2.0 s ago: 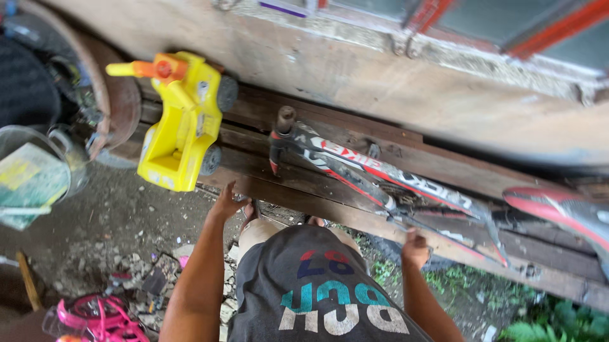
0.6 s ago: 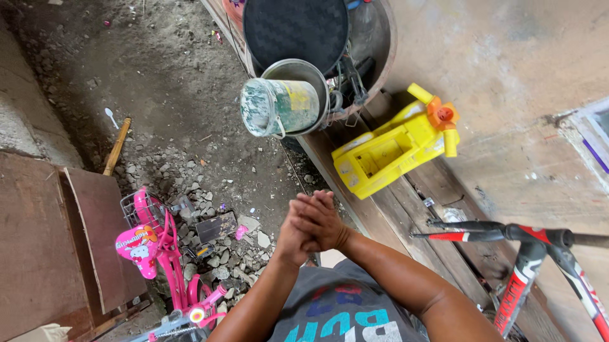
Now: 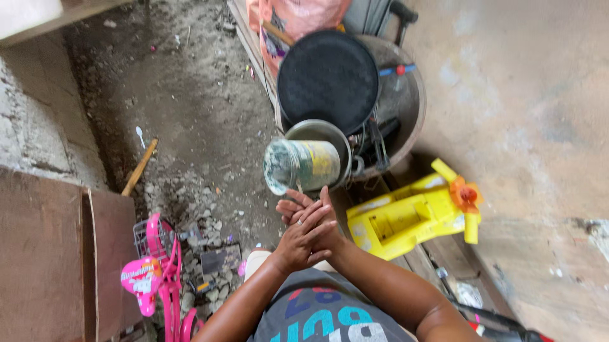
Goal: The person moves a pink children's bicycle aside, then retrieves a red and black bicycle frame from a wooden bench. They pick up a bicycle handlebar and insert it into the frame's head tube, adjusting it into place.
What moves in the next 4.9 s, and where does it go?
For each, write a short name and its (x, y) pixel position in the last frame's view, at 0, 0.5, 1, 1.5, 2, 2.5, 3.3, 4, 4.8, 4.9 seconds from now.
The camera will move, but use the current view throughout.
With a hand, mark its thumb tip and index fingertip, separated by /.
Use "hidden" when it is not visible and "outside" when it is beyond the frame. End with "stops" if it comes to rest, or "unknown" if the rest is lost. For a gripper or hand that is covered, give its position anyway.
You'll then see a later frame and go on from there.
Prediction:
left hand: (334, 253)/(336, 220) (219, 135)/(225, 130) (163, 41)/(196, 50) outside outside (150, 13)/(157, 21) (146, 19)/(149, 26) (157, 20)/(158, 26) (156, 13)/(154, 20) (155, 13)/(153, 20)
right hand: (328, 188)/(289, 191) (221, 82)/(175, 80) (121, 74)/(94, 23) outside (209, 18)/(211, 9) outside outside outside (330, 12)/(338, 10) outside

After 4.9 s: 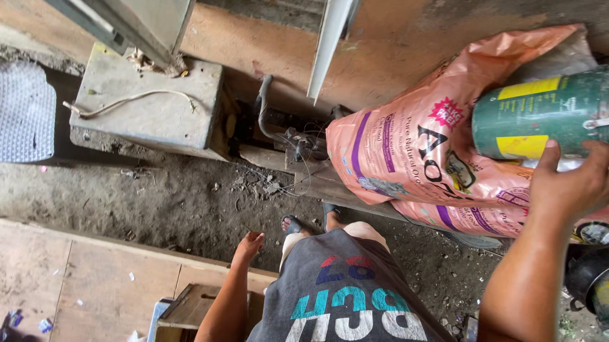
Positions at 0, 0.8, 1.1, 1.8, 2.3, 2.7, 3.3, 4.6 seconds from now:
green paint can with yellow label: (540, 118) (515, 139) stops
pink Aozi pet food sack: (433, 143) (430, 151) (424, 148) (419, 151) (378, 146) (365, 145) (371, 139) (362, 133)
black drop handlebar with cables: (300, 143) (300, 143) (268, 127) (265, 134) (225, 124) (203, 107) (215, 99) (210, 96)
left hand: (268, 229)/(265, 232) (261, 161)/(253, 166) (258, 129)/(246, 134) (261, 138)/(260, 147) (226, 125)/(222, 128) (212, 112)/(210, 115) (223, 100)/(224, 107) (228, 114)/(230, 119)
right hand: (546, 160)/(573, 156) (370, 176)/(370, 151) (369, 186)/(367, 151) (384, 160)/(382, 138) (315, 125)/(322, 94) (328, 116)/(337, 96) (346, 109)/(350, 104) (315, 122)/(327, 111)

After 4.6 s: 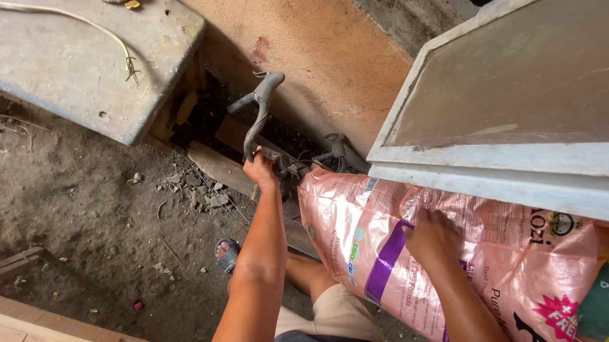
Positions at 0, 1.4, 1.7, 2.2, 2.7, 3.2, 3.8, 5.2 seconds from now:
pink Aozi pet food sack: (457, 261) (547, 323) (547, 323) (555, 280) (545, 281) outside outside hidden
black drop handlebar with cables: (290, 169) (276, 274) (282, 308) outside outside hidden outside outside
left hand: (259, 147)/(259, 155) (200, 304)/(216, 315) outside outside unknown
right hand: (405, 229)/(422, 217) (333, 202)/(333, 197) (360, 242)/(356, 225) (438, 319)/(426, 301) outside/(439, 299) outside outside outside

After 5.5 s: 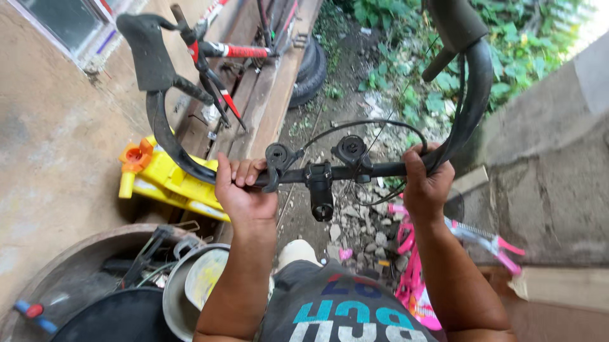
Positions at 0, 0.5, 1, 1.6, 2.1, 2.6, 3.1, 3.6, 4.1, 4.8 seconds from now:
black drop handlebar with cables: (319, 175) (293, 77) (249, 24) outside (251, 17) (250, 77) (247, 62) (223, 52) (210, 52) (212, 71)
left hand: (215, 154)/(231, 175) (187, 73)/(215, 89) (149, 24)/(179, 42) (237, 76)/(240, 81) (254, 47)/(253, 56) (238, 81)/(237, 92) (229, 64)/(228, 76) (195, 58)/(209, 65) (191, 65)/(206, 68) (194, 81)/(207, 94)
right hand: (413, 152)/(413, 155) (368, 57)/(366, 59) outside outside outside outside outside (246, 28)/(237, 42) (252, 33)/(240, 42) outside

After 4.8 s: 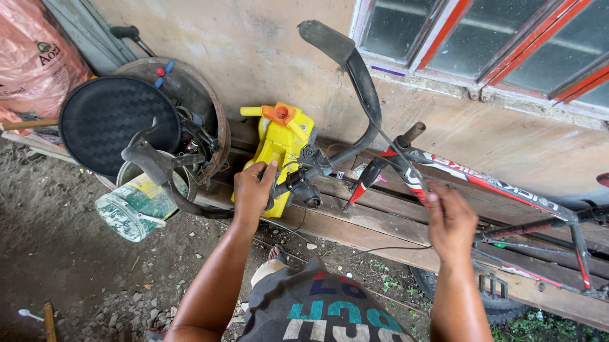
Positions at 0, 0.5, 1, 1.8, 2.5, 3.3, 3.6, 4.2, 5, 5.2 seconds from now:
black drop handlebar with cables: (297, 179) (286, 165) (287, 164) (279, 181) (254, 95) (233, 56) (178, 32) (149, 27) (277, 150) (304, 145)
left hand: (274, 162)/(270, 173) (265, 146)/(258, 158) (268, 143)/(258, 152) (254, 150)/(247, 156) (204, 63)/(212, 95) (173, 24)/(189, 49) outside/(147, 24) (121, 1)/(146, 25) (246, 133)/(256, 152) (274, 129)/(284, 144)
right hand: (430, 196)/(434, 189) (600, 277)/(594, 276) (593, 257)/(587, 253) (404, 157)/(404, 153) (399, 255)/(401, 241) (391, 234)/(391, 232) (526, 259)/(523, 263) (543, 278)/(547, 281) (405, 184)/(409, 182) (447, 191)/(449, 186)

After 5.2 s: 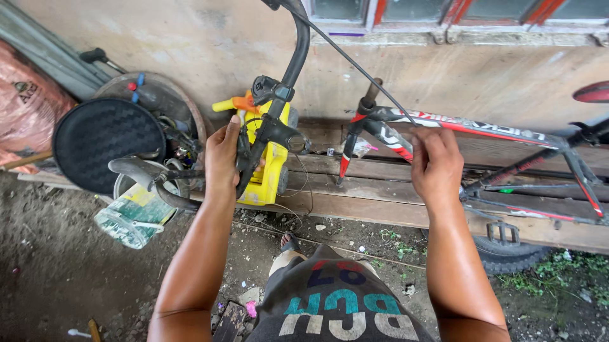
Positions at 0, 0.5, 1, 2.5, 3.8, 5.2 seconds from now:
black drop handlebar with cables: (269, 127) (328, 100) (332, 105) (337, 117) (347, 121) (353, 121)
red and black bicycle frame: (476, 143) (476, 143) (486, 138) (485, 156) (489, 153) (507, 144)
left hand: (235, 118)/(250, 132) (304, 96)/(309, 110) (310, 106)/(314, 116) (323, 121)/(325, 130) (329, 121)/(335, 134) (331, 123)/(334, 134)
right hand: (416, 139)/(416, 133) (425, 151)/(439, 122) (412, 121)/(417, 109) (385, 148)/(395, 138) (389, 149)/(398, 139) (371, 133)/(369, 113)

